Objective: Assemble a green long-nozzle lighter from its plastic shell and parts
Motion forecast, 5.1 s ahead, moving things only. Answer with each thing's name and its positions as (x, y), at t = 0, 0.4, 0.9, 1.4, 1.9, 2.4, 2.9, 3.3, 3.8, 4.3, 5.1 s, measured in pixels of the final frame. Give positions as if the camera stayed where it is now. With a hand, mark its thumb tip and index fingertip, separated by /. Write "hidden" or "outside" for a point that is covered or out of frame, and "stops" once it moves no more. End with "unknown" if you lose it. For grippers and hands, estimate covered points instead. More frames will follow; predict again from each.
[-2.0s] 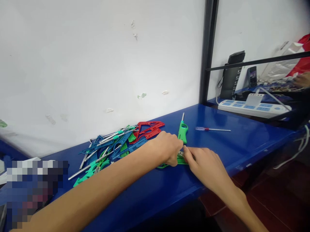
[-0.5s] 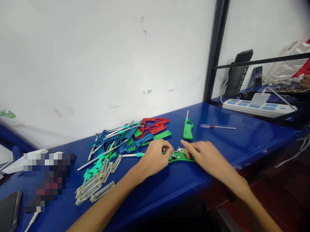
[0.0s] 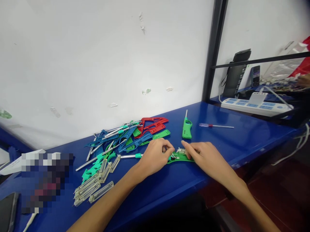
left hand: (173, 149)/(175, 154) (172, 149)/(175, 154) (172, 149)/(174, 154) (170, 150)/(173, 155) (171, 150)/(175, 153) (171, 152)/(172, 155) (169, 153)/(171, 157) (168, 154)/(171, 159) (172, 153)/(173, 154) (170, 154)/(175, 156) (177, 167)/(175, 153)
right hand: (181, 142)/(193, 161) (181, 143)/(192, 160) (179, 144)/(188, 159) (175, 141)/(189, 155) (176, 141)/(190, 156) (177, 140)/(194, 154) (176, 142)/(191, 155) (175, 143)/(189, 155) (176, 141)/(190, 156) (177, 142)/(192, 156) (181, 141)/(181, 145)

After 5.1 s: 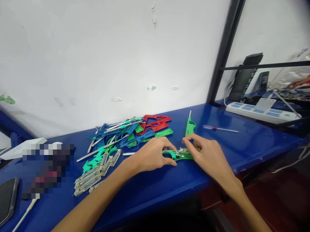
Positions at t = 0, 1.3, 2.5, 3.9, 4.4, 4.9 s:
left hand: (178, 166)/(177, 152) (178, 165)/(176, 152) (177, 161)/(178, 148) (178, 162)/(184, 152) (178, 162)/(183, 152) (177, 162)/(182, 156)
right hand: (185, 140)/(184, 144) (181, 139)/(191, 151) (183, 139)/(193, 149) (182, 142)/(192, 150) (183, 143)/(189, 147) (184, 143)/(189, 147)

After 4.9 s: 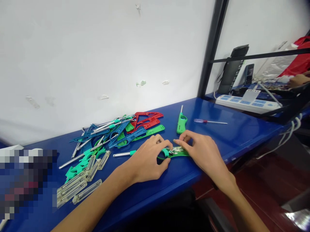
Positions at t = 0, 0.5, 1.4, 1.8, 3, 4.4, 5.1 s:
open green lighter shell with metal nozzle: (170, 153) (171, 161) (173, 161) stops
clear plastic fuel tank: (183, 150) (188, 157) stops
left hand: (168, 160)/(173, 153) (171, 169)/(176, 161) (173, 164)/(175, 161) (173, 164)/(178, 163) (175, 163)/(179, 162) (175, 164)/(179, 161) (176, 164)/(180, 165)
right hand: (175, 140)/(180, 143) (185, 154)/(186, 156) (187, 158)/(188, 159) (186, 158)/(187, 157) (186, 156)/(182, 155) stops

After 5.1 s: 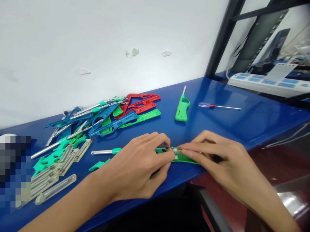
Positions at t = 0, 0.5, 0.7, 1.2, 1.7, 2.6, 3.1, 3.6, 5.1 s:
open green lighter shell with metal nozzle: (168, 157) (169, 158) (167, 158) (168, 163) stops
clear plastic fuel tank: (188, 151) (189, 153) (189, 153) (192, 159) (192, 159) (191, 158) (191, 159) (190, 159) (189, 153)
left hand: (168, 161)/(174, 162) (166, 161)/(173, 160) (167, 162)/(171, 159) (169, 167)/(176, 163) (170, 167)/(176, 163) (169, 167)/(178, 161) (169, 168)/(179, 158) (170, 170)/(180, 158) (166, 152)/(175, 154)
right hand: (185, 151)/(178, 151) (185, 153)/(173, 150) (186, 153)/(173, 151) (188, 163)/(177, 156) (190, 159)/(178, 155) (190, 161)/(180, 156) (192, 159)/(184, 160) (191, 158)/(184, 159) (190, 147)/(188, 150)

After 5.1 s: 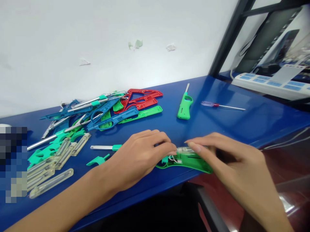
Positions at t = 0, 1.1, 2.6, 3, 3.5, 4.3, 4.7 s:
open green lighter shell with metal nozzle: (169, 160) (170, 167) (172, 169) (172, 169) (171, 170) (171, 171) (173, 168)
clear plastic fuel tank: (192, 152) (194, 160) (194, 164) stops
left hand: (168, 150)/(177, 152) (165, 155)/(176, 161) (168, 164)/(176, 168) (166, 166)/(176, 170) (164, 165)/(177, 170) (173, 178)/(177, 173) (174, 173)/(176, 178)
right hand: (193, 145)/(190, 148) (196, 158)/(189, 161) (193, 175)/(185, 164) stops

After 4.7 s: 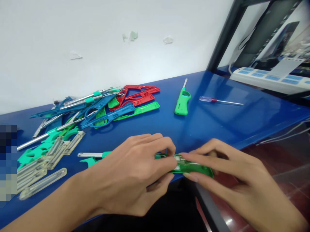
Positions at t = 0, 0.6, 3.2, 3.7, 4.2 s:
open green lighter shell with metal nozzle: (170, 165) (171, 164) (167, 153) stops
clear plastic fuel tank: (191, 160) (192, 161) hidden hidden (192, 149)
left hand: (170, 170)/(172, 175) (171, 171)/(174, 175) (65, 152)/(76, 154) (63, 152)/(73, 156) (40, 152)/(67, 148)

